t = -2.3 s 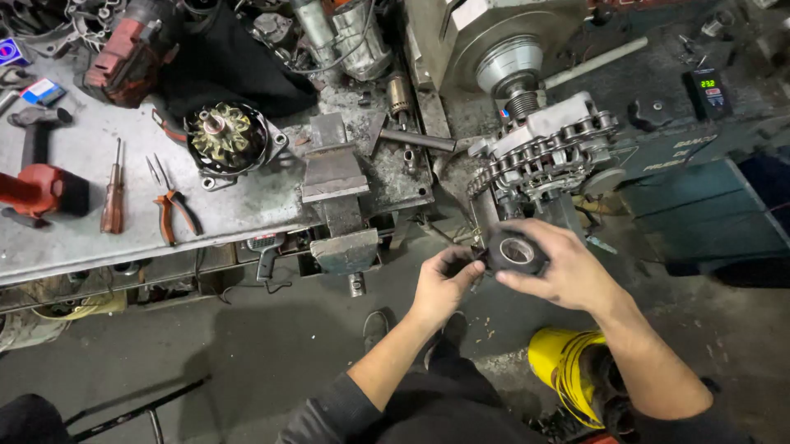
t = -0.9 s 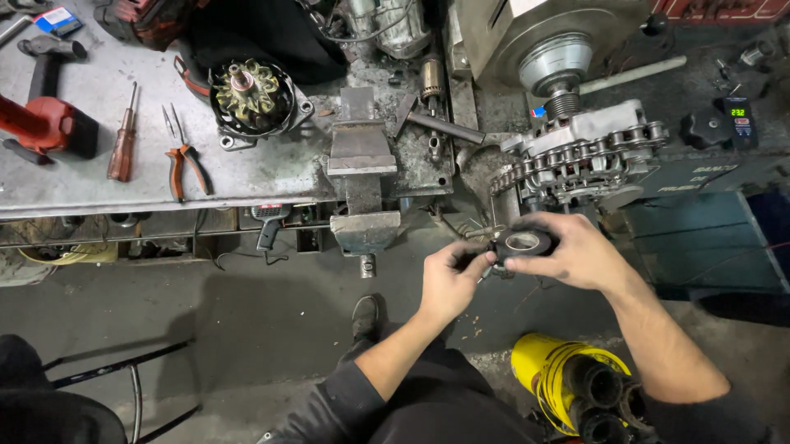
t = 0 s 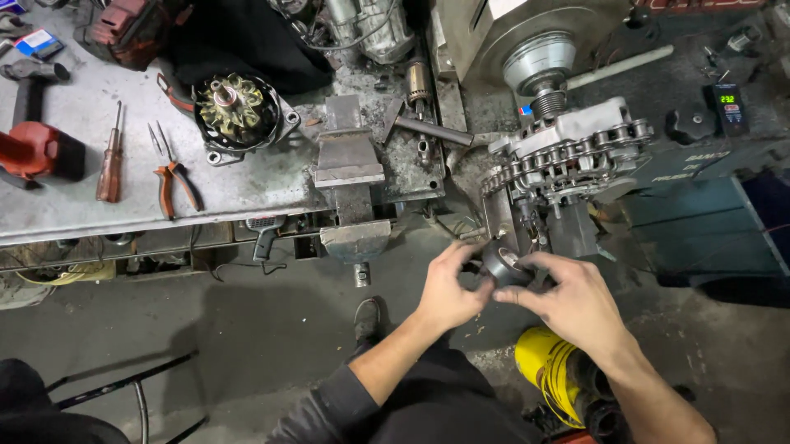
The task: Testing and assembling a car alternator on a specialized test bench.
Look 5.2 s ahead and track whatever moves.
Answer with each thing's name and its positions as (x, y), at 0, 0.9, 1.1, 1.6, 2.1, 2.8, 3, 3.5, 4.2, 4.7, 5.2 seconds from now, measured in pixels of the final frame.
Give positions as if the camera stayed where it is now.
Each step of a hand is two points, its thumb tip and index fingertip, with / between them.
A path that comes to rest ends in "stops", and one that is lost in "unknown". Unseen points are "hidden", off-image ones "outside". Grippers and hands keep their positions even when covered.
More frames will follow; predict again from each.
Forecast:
roll of black electrical tape: (507, 264) (519, 275) (516, 280) (503, 252) (489, 238) (497, 232) (509, 241) (524, 261) (514, 284) (525, 279) (514, 285)
black wire with brass ring terminal: (479, 257) (496, 250) (498, 253) (503, 258) (508, 264) (498, 259) (495, 261) (502, 254) (494, 260) (490, 265) (493, 267)
left hand: (492, 275)/(490, 249) (494, 255)/(503, 252) (497, 259)/(506, 254) (521, 290)/(511, 275) (508, 269)/(501, 271) (494, 266)/(489, 267) (494, 265)/(489, 267) (494, 265)/(493, 250) (487, 267)/(491, 263) (501, 282)/(492, 276) (494, 283)/(496, 270)
right hand: (503, 298)/(521, 273) (515, 307)/(527, 275) (507, 316)/(525, 289) (479, 269)/(516, 267) (532, 243)/(503, 244) (507, 262)/(512, 240) (512, 271)/(522, 251) (525, 276)/(539, 260) (512, 319)/(545, 300) (543, 309)/(538, 250) (527, 313)/(525, 286)

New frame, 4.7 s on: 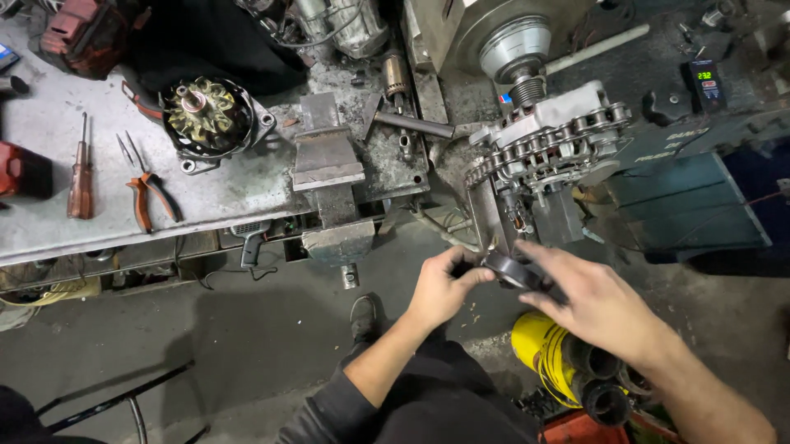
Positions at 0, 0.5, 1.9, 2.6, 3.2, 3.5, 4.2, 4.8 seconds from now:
roll of black electrical tape: (512, 271) (501, 279) (494, 248) (471, 239) (464, 232) (470, 237) (472, 245) (489, 248)
black wire with brass ring terminal: (478, 259) (481, 261) (500, 278) (489, 262) (485, 253) (486, 259) (485, 273) (469, 252)
left hand: (490, 276)/(480, 270) (483, 277)/(484, 264) (500, 287)/(487, 289) (490, 276)/(474, 241) (468, 250)/(465, 246) (470, 248)/(470, 244) (483, 277)/(468, 257) (469, 258)/(468, 250)
right hand: (532, 301)/(523, 242) (516, 306)/(513, 279) (501, 244)/(503, 222) (485, 234)/(472, 205) (496, 251)/(492, 242) (496, 256)/(485, 228) (494, 267)/(487, 246) (485, 265)/(497, 251)

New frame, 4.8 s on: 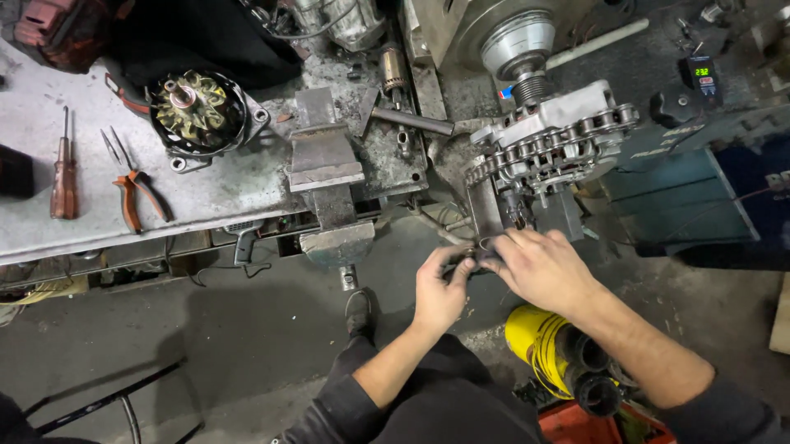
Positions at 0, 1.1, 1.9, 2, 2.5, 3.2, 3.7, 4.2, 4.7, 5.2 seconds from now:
roll of black electrical tape: (494, 249) (481, 268) (458, 246) (458, 248) (466, 239) (477, 237) (484, 238) (492, 233) (483, 242) (486, 251)
black wire with brass ring terminal: (474, 253) hidden hidden hidden (486, 267) (480, 265) (479, 266) (477, 257) (466, 259) (462, 255)
left hand: (474, 259)/(472, 250) (474, 276)/(472, 268) (482, 277)/(460, 245) (481, 278)/(462, 245) (489, 277)/(476, 269) (485, 275)/(473, 269) (483, 272)/(473, 265) (487, 268)/(482, 243) (473, 262)/(464, 253) (465, 260)/(457, 252)
right hand: (490, 267)/(502, 252) (473, 286)/(480, 265) (503, 245)/(455, 242) (510, 251)/(463, 246) (492, 267)/(476, 247) (505, 265)/(490, 246) (493, 271)/(493, 248) (482, 265)/(503, 242) (490, 276)/(491, 257) (489, 271)/(487, 250)

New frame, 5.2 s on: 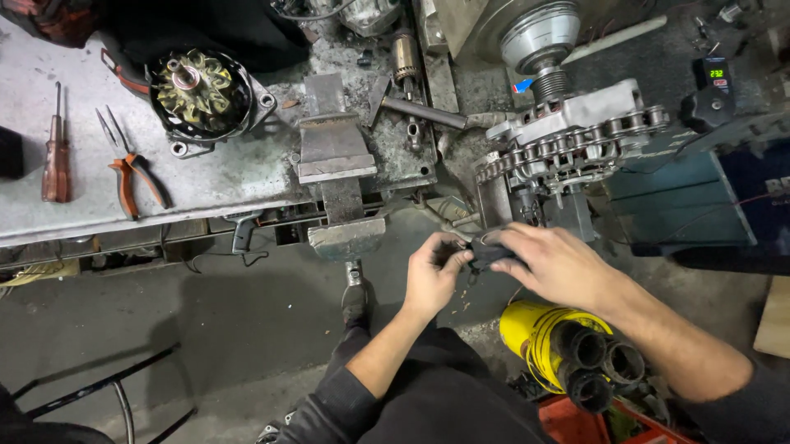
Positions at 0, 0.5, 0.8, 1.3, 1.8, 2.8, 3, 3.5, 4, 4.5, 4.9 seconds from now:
roll of black electrical tape: (495, 247) (505, 267) (493, 273) (483, 257) (471, 243) (476, 238) (481, 238) (492, 234) (506, 240) (511, 258) (504, 275)
black wire with brass ring terminal: (468, 249) (478, 257) (484, 258) (487, 268) (489, 278) (491, 269) (495, 268) (491, 263) (486, 257) (484, 259) (480, 269)
left hand: (471, 254)/(463, 246) (490, 265)/(480, 254) (483, 264)/(481, 254) (478, 272)/(481, 263) (497, 278)/(480, 247) (493, 272)/(476, 241) (497, 273)/(480, 240) (497, 274)/(482, 236) (485, 258)/(487, 245) (491, 262)/(489, 248) (495, 271)/(494, 266)
right hand: (498, 266)/(496, 245) (505, 296)/(506, 255) (515, 312)/(498, 288) (468, 263)/(469, 237) (502, 243)/(467, 239) (502, 255)/(499, 244) (503, 262)/(512, 249) (500, 266)/(513, 245) (501, 261)/(513, 249) (518, 273)/(518, 248) (507, 280)/(515, 250)

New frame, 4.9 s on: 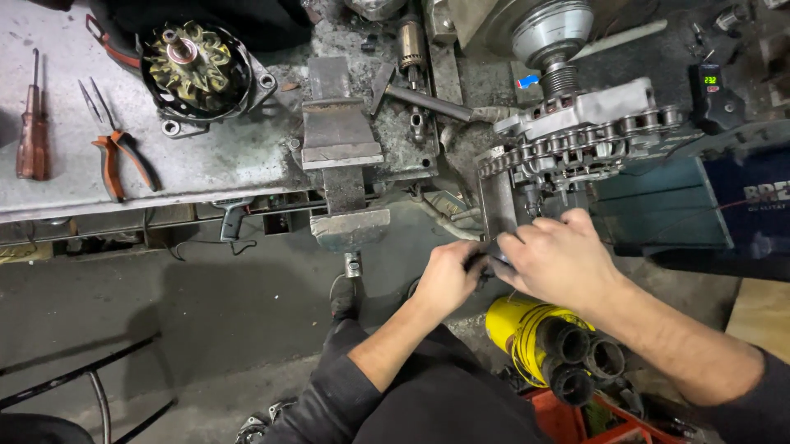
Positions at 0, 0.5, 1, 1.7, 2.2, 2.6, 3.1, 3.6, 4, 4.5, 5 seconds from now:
roll of black electrical tape: (499, 264) (502, 259) (473, 227) (476, 268) (467, 246) (475, 223) (498, 223) (506, 222) (490, 229) (483, 229) (495, 227)
black wire with brass ring terminal: (475, 258) (488, 268) (495, 271) (488, 229) (495, 261) (486, 253) (491, 251) (490, 242) (471, 240) (459, 238) (471, 242)
left hand: (490, 260)/(489, 256) (493, 261)/(490, 264) (493, 262)/(486, 264) (495, 277)/(494, 272) (498, 272)/(487, 244) (491, 264)/(491, 263) (489, 265)/(482, 253) (496, 250)/(490, 239) (465, 233)/(461, 228) (454, 223)/(452, 223) (474, 241)/(468, 234)
right hand: (501, 269)/(511, 240) (522, 278)/(465, 228) (465, 257)/(468, 215) (474, 247)/(459, 216) (473, 237)/(457, 223) (485, 225)/(469, 200) (508, 218)/(503, 213) (495, 213)/(508, 209) (512, 242)/(506, 222) (503, 255)/(487, 235) (512, 252)/(503, 229)

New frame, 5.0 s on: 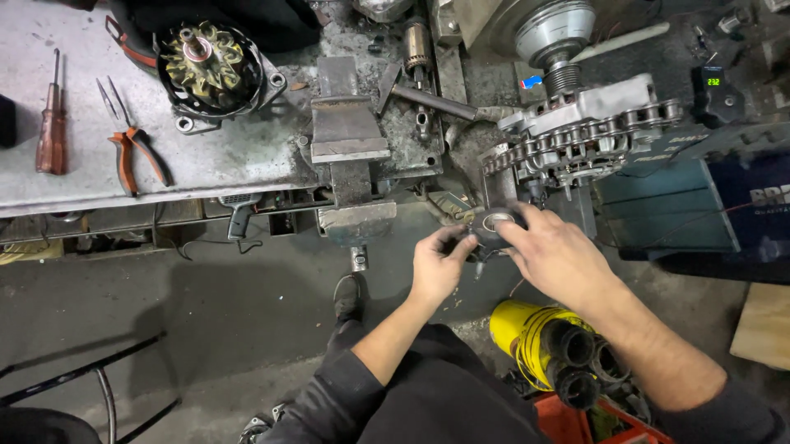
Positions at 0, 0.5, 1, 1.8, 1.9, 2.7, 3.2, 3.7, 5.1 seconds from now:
roll of black electrical tape: (496, 227) (506, 237) (509, 248) (515, 259) (513, 262) (505, 261) (496, 263) (492, 263) (509, 294)
black wire with brass ring terminal: (473, 242) (477, 238) (480, 238) (489, 240) (489, 243) (484, 238) (488, 228) (489, 228) (506, 237)
left hand: (475, 241)/(470, 233) (479, 243)/(479, 229) (486, 239)/(489, 226) (492, 245)/(497, 227) (495, 255)/(501, 228) (493, 240)/(496, 240) (500, 229)/(496, 230) (500, 227)/(502, 233) (509, 244)/(509, 242)
right hand: (514, 252)/(504, 228) (496, 269)/(504, 241) (492, 278)/(509, 223) (493, 282)/(508, 239) (493, 286)/(507, 242) (488, 273)/(506, 236) (484, 275)/(511, 241) (481, 274)/(508, 248) (490, 300)/(531, 281)

